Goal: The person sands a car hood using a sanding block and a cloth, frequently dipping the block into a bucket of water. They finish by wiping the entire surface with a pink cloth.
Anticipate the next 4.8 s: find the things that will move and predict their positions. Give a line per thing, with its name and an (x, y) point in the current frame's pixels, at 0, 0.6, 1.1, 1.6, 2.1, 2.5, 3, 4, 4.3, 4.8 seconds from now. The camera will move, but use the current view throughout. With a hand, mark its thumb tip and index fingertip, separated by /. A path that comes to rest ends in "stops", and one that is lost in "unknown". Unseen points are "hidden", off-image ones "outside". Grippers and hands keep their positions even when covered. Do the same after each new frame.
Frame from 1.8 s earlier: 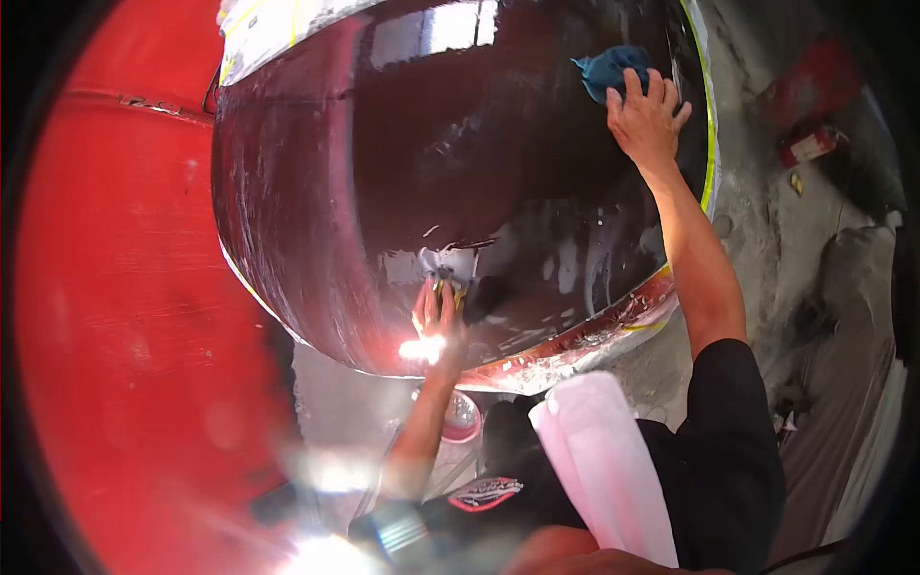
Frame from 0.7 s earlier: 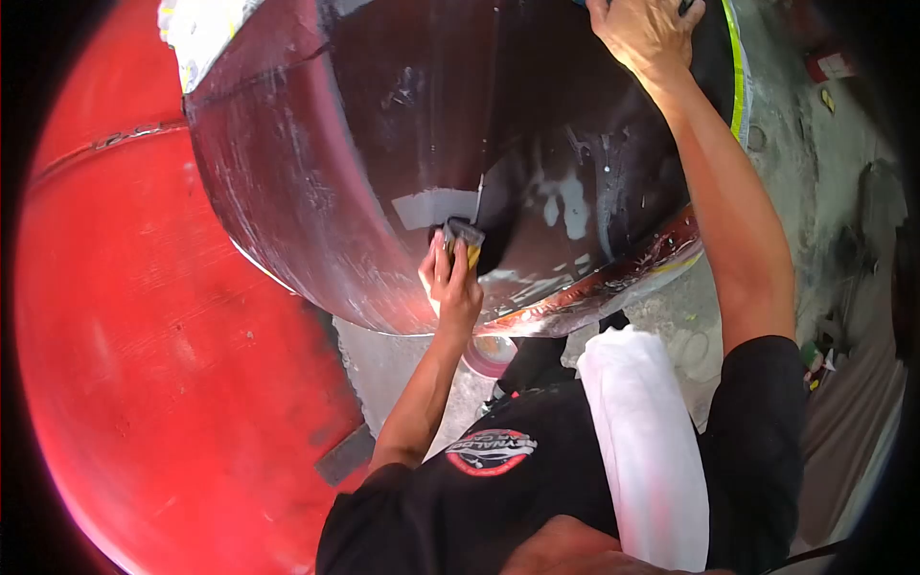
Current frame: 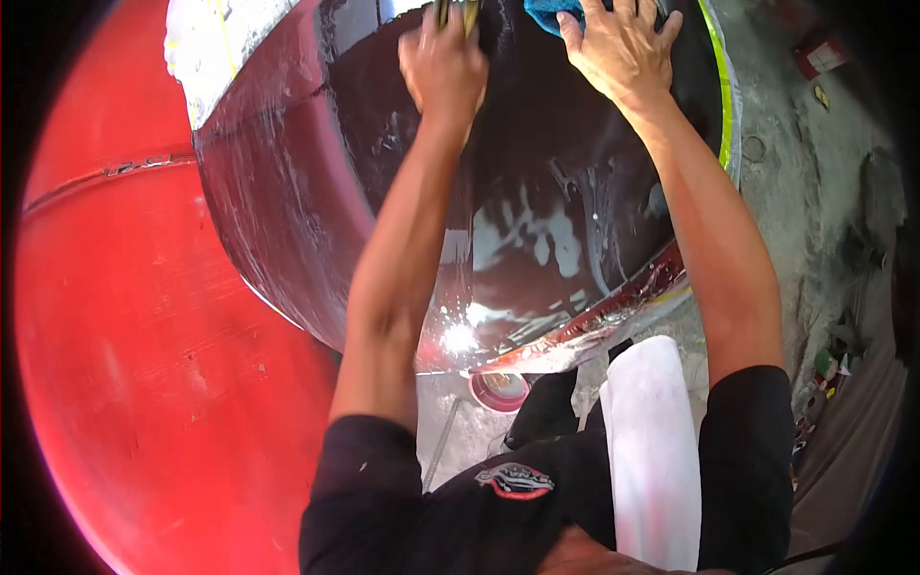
yellow sanding block with gray sandpaper: (457, 14) (459, 78) (450, 46) (442, 18) outside outside outside (396, 65) (417, 210) (424, 209)
left hand: (471, 46)/(463, 24) (460, 110)/(455, 79) (465, 60)/(471, 50) (456, 75)/(459, 51) (440, 31)/(439, 11) (439, 13)/outside outside (401, 78)/(392, 50) (414, 174)/(391, 152) (412, 170)/(407, 147)
right hand: (573, 15)/outside (587, 46)/(590, 3) (611, 75)/(630, 32) (614, 70)/(636, 27) (609, 65)/(630, 25) (608, 57)/(629, 19) (613, 60)/(635, 21) stops

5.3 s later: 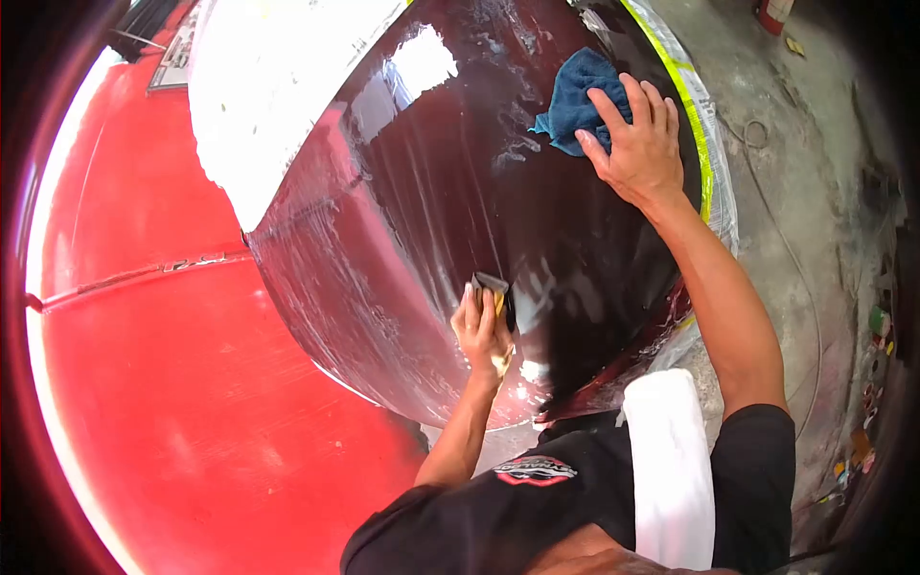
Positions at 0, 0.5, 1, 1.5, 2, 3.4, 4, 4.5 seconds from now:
yellow sanding block with gray sandpaper: (492, 295) (459, 274) (441, 285) (362, 136) (397, 229) (333, 208) (363, 305) (354, 307)
left hand: (474, 270)/(474, 252) (477, 262)/(452, 247) (354, 335)/(330, 337) (344, 328)/(321, 329) stops
right hand: (587, 127)/(597, 87) (567, 143)/(585, 90) (440, 300)/(429, 277) (375, 138)/(348, 132) (408, 225)/(376, 219) (344, 211)/(323, 203) (374, 297)/(340, 294) (353, 291)/(333, 291)

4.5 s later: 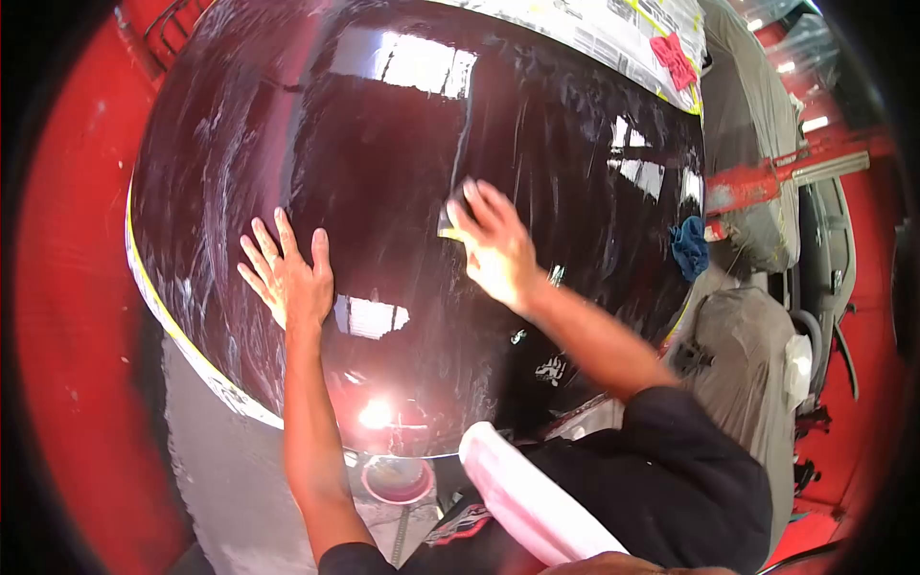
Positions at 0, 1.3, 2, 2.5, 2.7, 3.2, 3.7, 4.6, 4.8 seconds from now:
yellow sanding block with gray sandpaper: (457, 220) (420, 369) (444, 325) (426, 319) (416, 346) (432, 340) (431, 382) (639, 230) (524, 405)
left hand: (317, 231)/(275, 205) (320, 226)/(271, 201) (470, 314)/(375, 329) (443, 313)/(382, 304) (394, 332)/(374, 317) (475, 321)/(408, 328) (438, 389)/(433, 375) (639, 243)/(644, 229) (526, 404)/(526, 394)
right hand: (470, 200)/(465, 177) (428, 358)/(432, 334) (540, 303)/(550, 260) (678, 259)/(702, 249) (676, 264)/(699, 252) (676, 260)/(697, 250) (677, 263)/(700, 252) (682, 272)/(700, 260) (681, 270)/(701, 262)

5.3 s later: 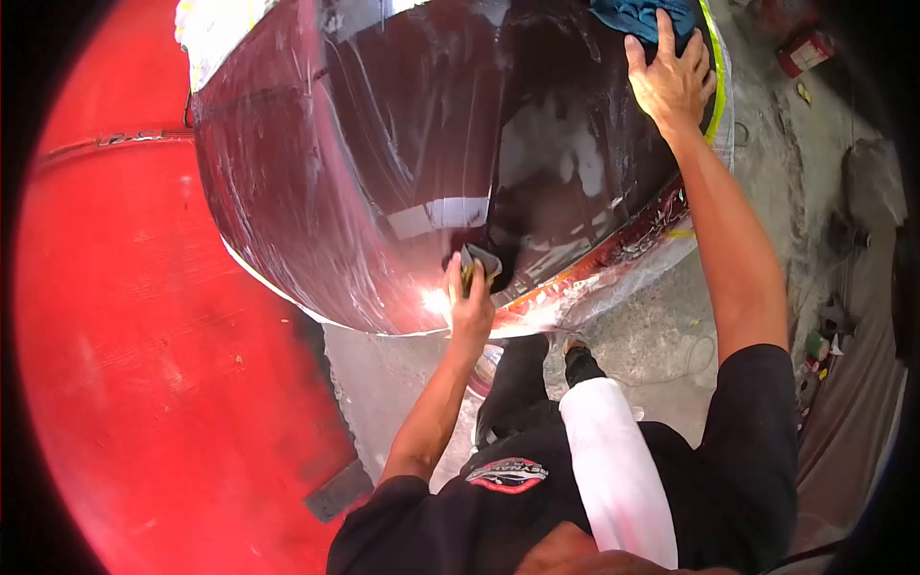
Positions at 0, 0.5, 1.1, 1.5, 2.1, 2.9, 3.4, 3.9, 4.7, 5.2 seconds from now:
yellow sanding block with gray sandpaper: (479, 266) (463, 281) (442, 321) (433, 319) (364, 335) (448, 302) (466, 297) (449, 262) (435, 298) (411, 259)
left hand: (485, 258)/(482, 237) (465, 286)/(461, 272) (447, 329)/(437, 308) (449, 315)/(425, 314) (373, 328)/(359, 331) (456, 314)/(448, 300) (468, 311)/(462, 296) (461, 279)/(452, 256) (441, 305)/(426, 292) (423, 267)/(403, 251)
right hand: (635, 40)/(670, 13) (636, 41)/(670, 15) (631, 41)/(673, 12) (635, 30)/(671, 2) (629, 21)/outside (626, 28)/(667, 1) (627, 27)/(668, 1) (624, 21)/outside (630, 24)/outside (631, 15)/outside

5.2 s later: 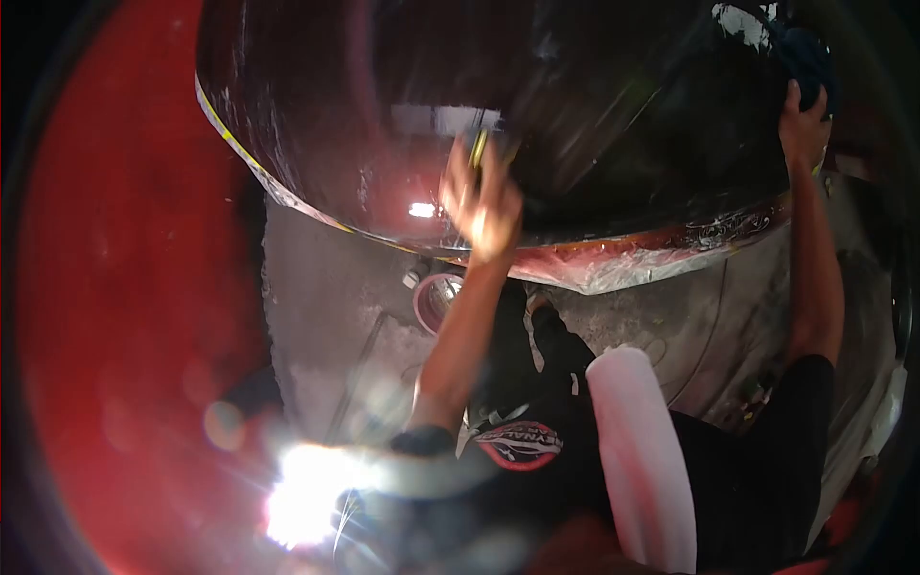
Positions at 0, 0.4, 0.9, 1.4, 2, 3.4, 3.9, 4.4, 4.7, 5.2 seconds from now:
yellow sanding block with gray sandpaper: (489, 149) (447, 221) (436, 214) (448, 194) (645, 53) outside outside (430, 12) (387, 194) (357, 120)
left hand: (496, 166)/(488, 135) (456, 229)/(442, 209) (447, 221)/(431, 203) (457, 205)/(447, 181) (638, 79)/(653, 56) (595, 1)/outside outside (438, 36)/(431, 13) (396, 208)/(379, 186) (365, 132)/(355, 108)

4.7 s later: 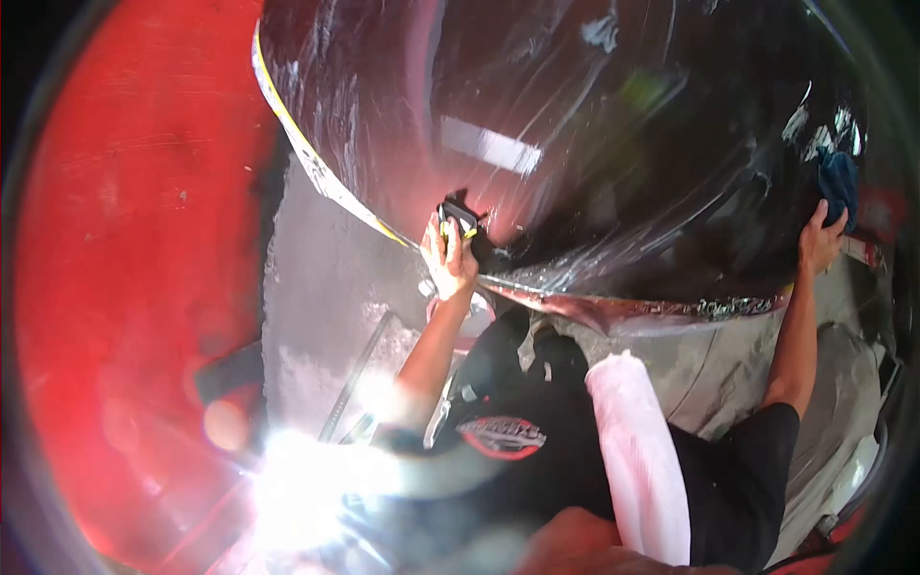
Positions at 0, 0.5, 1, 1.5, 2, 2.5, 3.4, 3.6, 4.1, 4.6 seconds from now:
yellow sanding block with gray sandpaper: (457, 221) (450, 146) (381, 196) (401, 241) (538, 220) (487, 201) (408, 164) (491, 138) (703, 138) (806, 277)
left hand: (461, 235)/(453, 213) (455, 160)/(451, 133) (399, 186)/(382, 183) (410, 236)/(404, 234) (547, 225)/(521, 222) (505, 208)/(481, 209) (426, 153)/(412, 159) (516, 126)/(487, 120) (730, 147)/(655, 98) (840, 228)/(828, 192)
right hand: (821, 194)/(843, 201) (823, 196)/(844, 204) (817, 192)/(842, 202) (821, 192)/(845, 198) (814, 190)/(839, 196) (816, 194)/(840, 201) (819, 200)/(845, 206) (819, 197)/(844, 202) (820, 206)/(852, 214) (802, 282)/(817, 274)

